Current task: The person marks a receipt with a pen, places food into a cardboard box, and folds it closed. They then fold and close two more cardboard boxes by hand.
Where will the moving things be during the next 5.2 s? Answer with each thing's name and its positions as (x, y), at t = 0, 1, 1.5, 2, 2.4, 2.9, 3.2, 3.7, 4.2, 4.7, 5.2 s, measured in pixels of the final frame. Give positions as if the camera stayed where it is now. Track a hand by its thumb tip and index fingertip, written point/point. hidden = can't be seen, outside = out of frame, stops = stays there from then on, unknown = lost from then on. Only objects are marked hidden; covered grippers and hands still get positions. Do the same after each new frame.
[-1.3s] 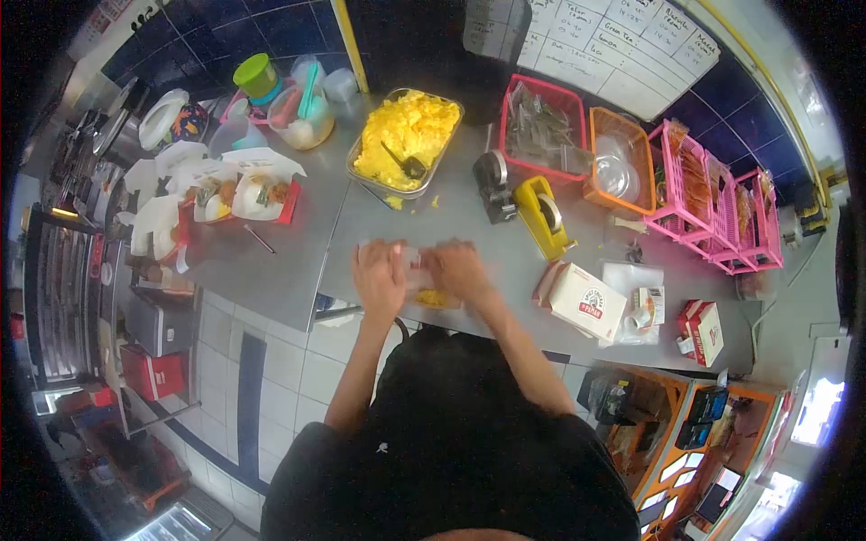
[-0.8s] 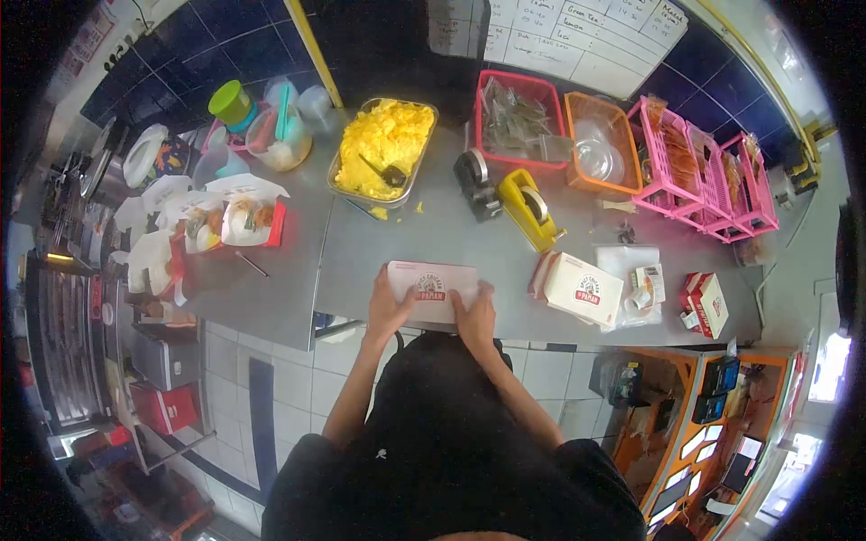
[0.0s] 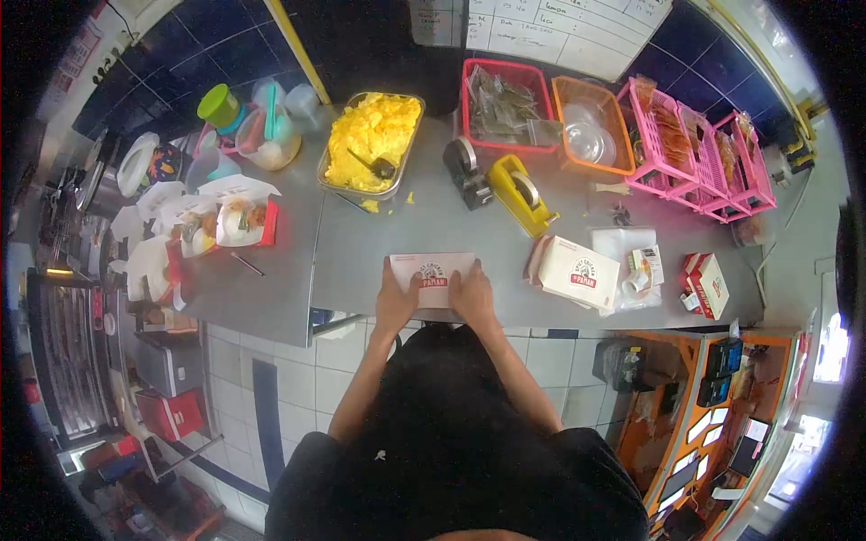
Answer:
white cardboard food box with red logo: (433, 280) (432, 284) (432, 286) (433, 287) (433, 287) (477, 294) (479, 293) (469, 290) (471, 293) (470, 275) (469, 266)
left hand: (417, 273)/(384, 259) (412, 313)/(416, 279) (421, 312)/(422, 280) (428, 315)/(422, 293) (426, 307)/(422, 291) (522, 256)/(513, 246) (560, 203)/(506, 195) (508, 209)/(486, 184) (504, 197)/(499, 199) (452, 229)/(448, 230) (454, 282)/(441, 281)
right hand: (453, 268)/(476, 258) (447, 306)/(433, 260) (442, 304)/(426, 266) (433, 314)/(423, 271) (437, 310)/(426, 273) (471, 324)/(469, 286) (467, 291)/(480, 261) (462, 319)/(460, 283) (461, 322)/(465, 288) (455, 301)/(462, 270) (453, 292)/(469, 259)

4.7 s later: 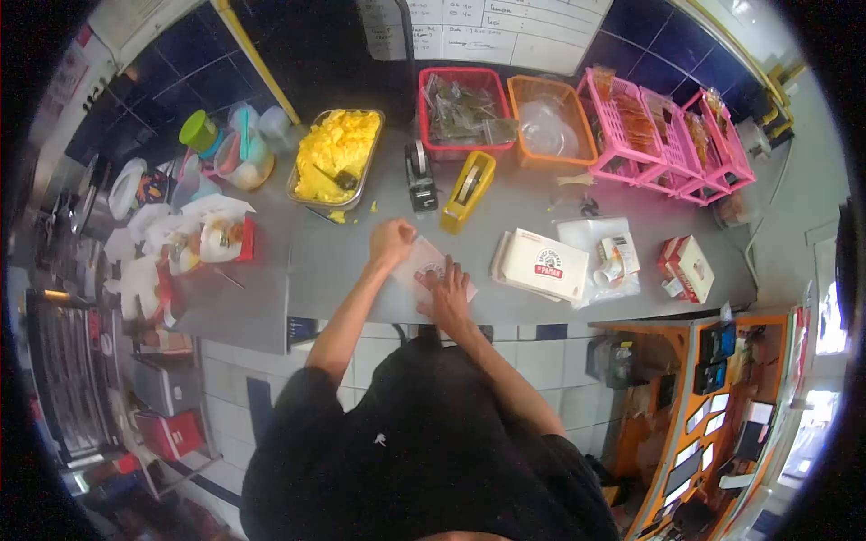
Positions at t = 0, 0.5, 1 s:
left hand: (412, 232)/(410, 234) (417, 283)/(404, 283) (419, 291)/(414, 289)

